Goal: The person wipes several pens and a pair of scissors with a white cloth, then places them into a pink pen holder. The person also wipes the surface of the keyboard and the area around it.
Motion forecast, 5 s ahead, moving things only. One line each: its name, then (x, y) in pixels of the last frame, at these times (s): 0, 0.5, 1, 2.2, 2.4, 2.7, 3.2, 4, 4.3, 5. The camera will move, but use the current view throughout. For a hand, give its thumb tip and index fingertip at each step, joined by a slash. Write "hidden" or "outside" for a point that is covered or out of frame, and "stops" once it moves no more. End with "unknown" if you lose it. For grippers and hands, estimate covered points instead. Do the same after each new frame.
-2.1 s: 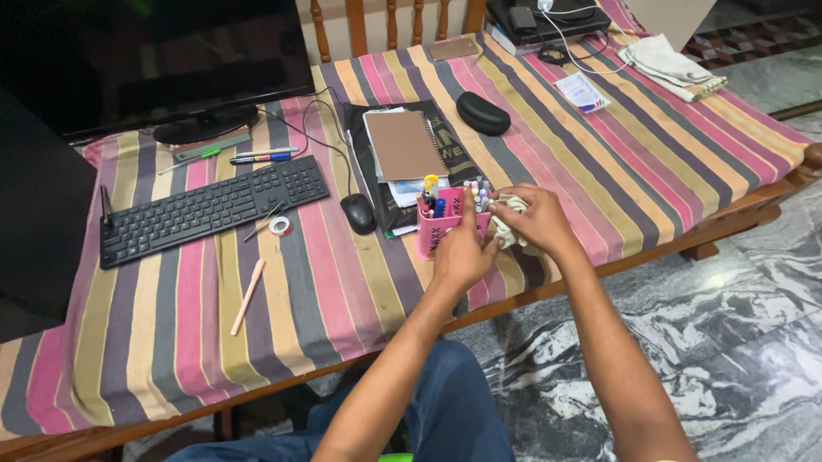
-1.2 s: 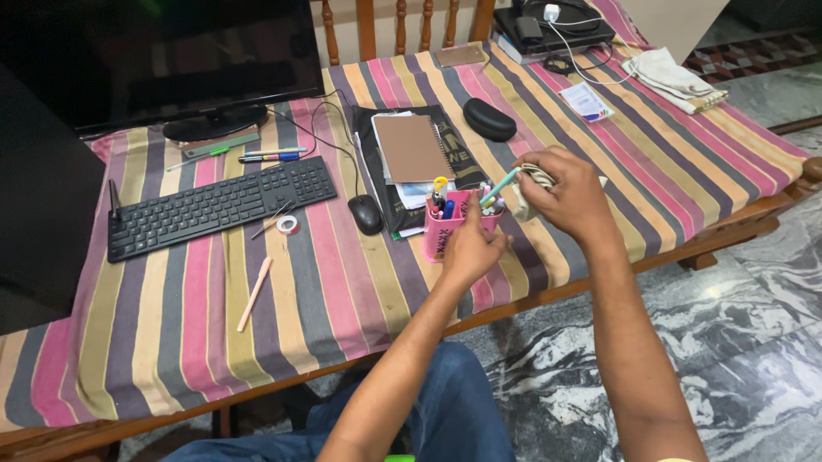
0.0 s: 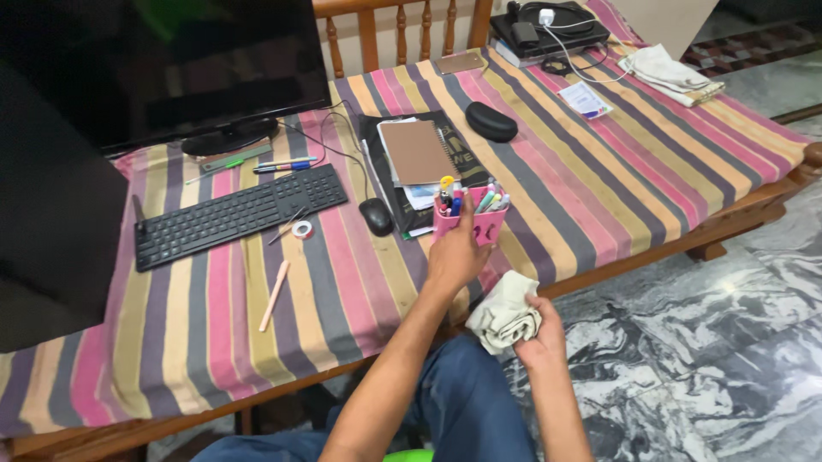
crumpled white wiping cloth: (503, 313) (393, 334) (374, 319) (337, 365) (343, 290) (281, 291) (295, 286) (338, 282) (291, 325) (378, 338)
peach pen: (274, 295) (274, 295) (283, 277) (303, 299) (307, 298) hidden hidden (323, 292) (304, 278) (307, 295)
left hand: (492, 249)/(461, 190) (295, 301)/(281, 280) (281, 296)/(279, 289) (305, 297)/(312, 280) (305, 298)/(308, 276) (308, 299)/(319, 286) (305, 299)/(315, 281) (313, 300)/(319, 277) (279, 304)/(298, 278) (304, 309)/(321, 292)
right hand: (530, 296)/(517, 285) (404, 317)/(396, 310) (379, 309)/(375, 299) (346, 366)/(323, 348) (355, 293)/(341, 266) (296, 307)/(268, 282) (317, 307)/(293, 272) (356, 293)/(334, 262) (310, 341)/(285, 310) (365, 302)/(366, 316)

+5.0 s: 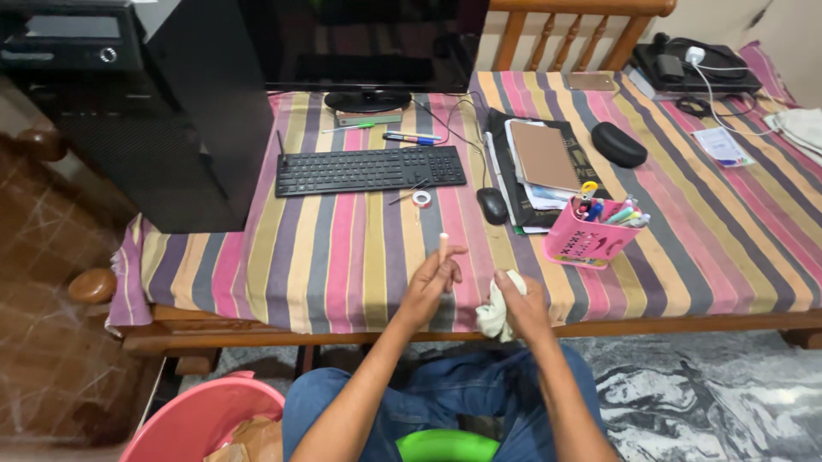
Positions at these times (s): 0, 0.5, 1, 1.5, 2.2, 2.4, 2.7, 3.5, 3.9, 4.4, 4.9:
crumpled white wiping cloth: (498, 308) (583, 300) (745, 217) (700, 202) (676, 206) (693, 237) (726, 248) (715, 250) (673, 237) (721, 210) (748, 209)
peach pen: (443, 250) (554, 283) (704, 200) (659, 192) (643, 206) hidden hidden hidden hidden hidden hidden
grey pen: hidden hidden hidden hidden hidden hidden hidden hidden (648, 202) (690, 191) (715, 183)
left hand: (447, 260)/(462, 251) (546, 278)/(550, 285) (632, 250)/(622, 230) (657, 234)/(603, 198) (651, 238)/(621, 193) (653, 238)/(621, 191) (643, 244)/(626, 192) (648, 244)/(627, 192) (643, 242)/(629, 192) (651, 243)/(625, 192) (658, 239)/(637, 196)
right hand: (496, 272)/(490, 285) (575, 275)/(567, 260) (760, 179)/(777, 171) (698, 176)/(703, 163) (677, 187)/(677, 174) (683, 217)/(685, 190) (650, 244)/(648, 195) (652, 246)/(677, 185) (658, 208)/(654, 194) (722, 187)/(724, 173) (759, 182)/(761, 166)

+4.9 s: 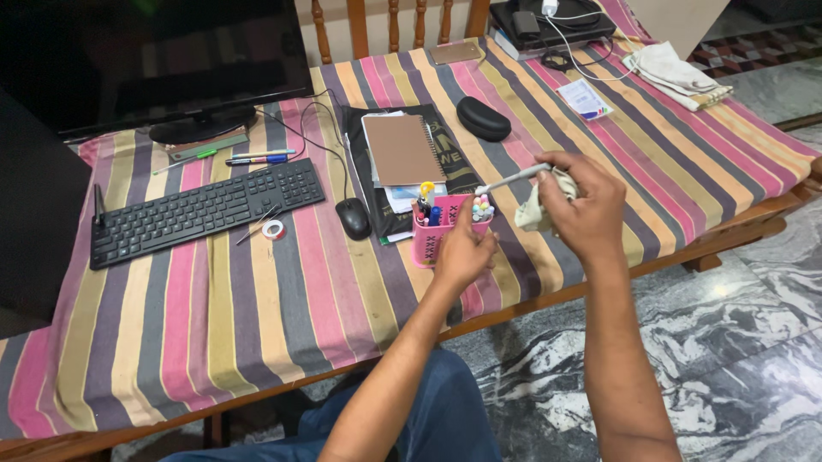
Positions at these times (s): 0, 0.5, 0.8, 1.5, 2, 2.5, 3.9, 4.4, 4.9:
crumpled white wiping cloth: (542, 203) (509, 200) (498, 220) (499, 230) (504, 261) (523, 315) (356, 284) (351, 285) (348, 264)
grey pen: (511, 178) (490, 183) (479, 190) (478, 192) (481, 198) (481, 198) hidden hidden hidden
small thin metal pin: hidden hidden hidden hidden hidden (273, 257) (261, 258) (285, 245) (439, 189)
left hand: (494, 238)/(469, 194) (496, 239)/(465, 199) (495, 240)/(461, 200) (491, 246)/(461, 194) (487, 247)/(462, 192) (485, 253)/(453, 198) (263, 261)/(251, 255) (285, 240)/(284, 239) (433, 195)/(441, 187)
right hand: (545, 172)/(543, 154) (504, 180)/(499, 161) (491, 197)/(480, 176) (503, 214)/(478, 186) (504, 238)/(493, 197) (556, 285)/(545, 275) (366, 272)/(343, 271) (360, 278)/(340, 276) (378, 280)/(368, 273)

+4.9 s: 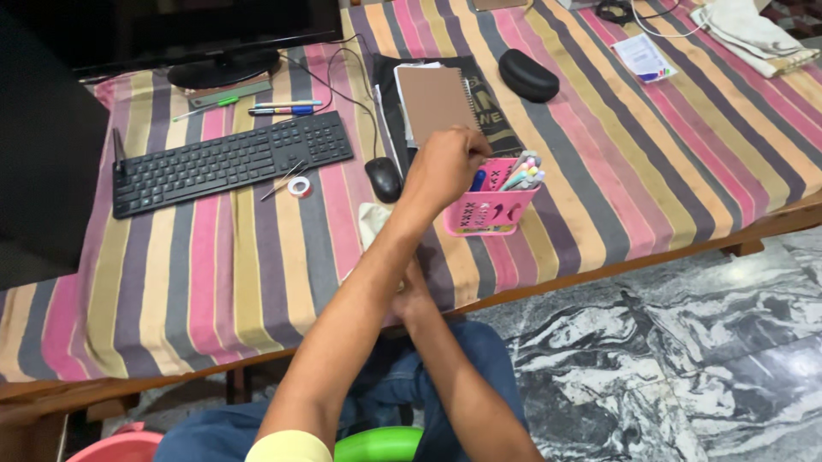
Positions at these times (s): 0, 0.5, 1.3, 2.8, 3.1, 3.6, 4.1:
crumpled white wiping cloth: (372, 228) (388, 263) (378, 249) (320, 287) (344, 275) stops
small red and white tape roll: (299, 186) (299, 186) (290, 192) hidden (328, 278) stops
left hand: (478, 158)/(487, 150) (438, 144)/(430, 144) (284, 201)/(282, 198) (316, 290)/(323, 279) (319, 290)/(324, 281) (324, 291)/(329, 285) (323, 290)/(329, 285)
right hand: (404, 247)/(393, 239) (391, 244)/(379, 240) (391, 246)/(379, 238) (336, 298)/(318, 274) (337, 280)/(334, 255) (345, 275)/(339, 253) (344, 279)/(339, 254)

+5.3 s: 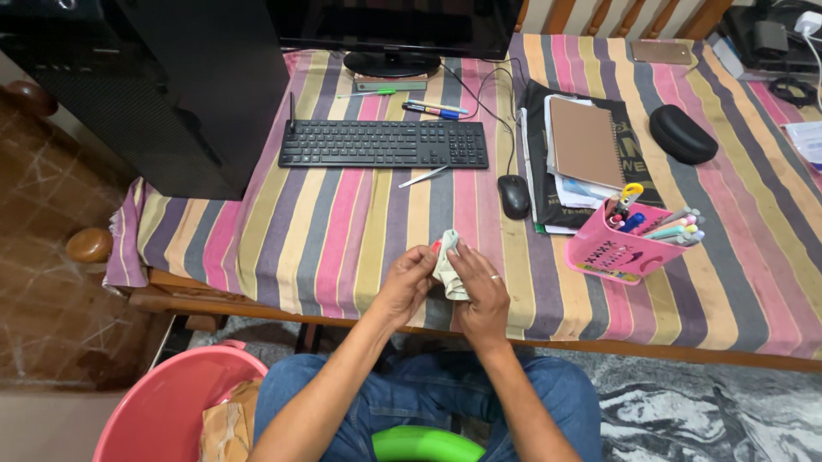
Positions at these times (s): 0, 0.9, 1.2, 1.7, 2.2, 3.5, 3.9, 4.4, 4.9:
crumpled white wiping cloth: (450, 267) (456, 271) (445, 275) (511, 313) (664, 347) (650, 248) (641, 305) (620, 294) (576, 316)
small red and white tape roll: (435, 246) hidden hidden (478, 276) (651, 311) hidden hidden hidden hidden
left hand: (433, 253)/(438, 258) (453, 277)/(440, 234) (448, 280)/(427, 225) (473, 281)/(471, 252) (635, 311)/(637, 310) (615, 247)/(610, 183) (613, 248)/(606, 190) (605, 251)/(607, 194) (552, 276)/(558, 248)
right hand: (458, 281)/(453, 252) (454, 294)/(456, 260) (458, 293)/(447, 268) (502, 288)/(509, 277) (668, 321)/(679, 310) (647, 216)/(657, 211) (627, 270)/(655, 234) (604, 266)/(638, 227) (598, 278)/(598, 270)

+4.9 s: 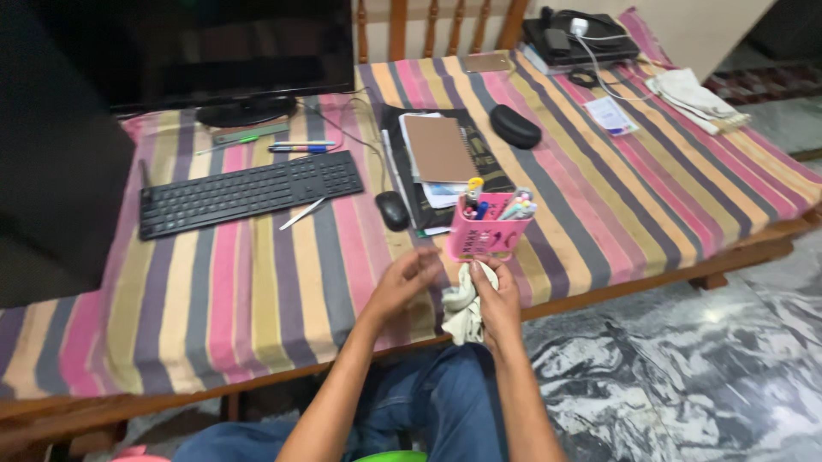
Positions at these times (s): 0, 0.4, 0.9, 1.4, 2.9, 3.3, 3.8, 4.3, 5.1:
crumpled white wiping cloth: (466, 303) (379, 297) (390, 269) (395, 271) (374, 270) (390, 261) (392, 258) (380, 276) (431, 290)
metal tweezers: (302, 214) (302, 214) (307, 208) (334, 250) (367, 241) (369, 263) (369, 265) (364, 252) (434, 248)
left hand: (438, 274)/(438, 248) (364, 268)/(367, 261) (298, 221)/(291, 218) (326, 266)/(331, 268) (348, 280)/(361, 267) (352, 280)/(364, 268) (353, 281)/(365, 268) (356, 279)/(357, 252) (428, 259)/(427, 249)
right hand: (474, 265)/(474, 258) (385, 283)/(378, 272) (409, 255)/(398, 246) (399, 264)/(407, 249) (369, 292)/(360, 272) (407, 280)/(390, 250) (395, 273)/(387, 253) (378, 279)/(382, 254) (453, 249)/(438, 253)

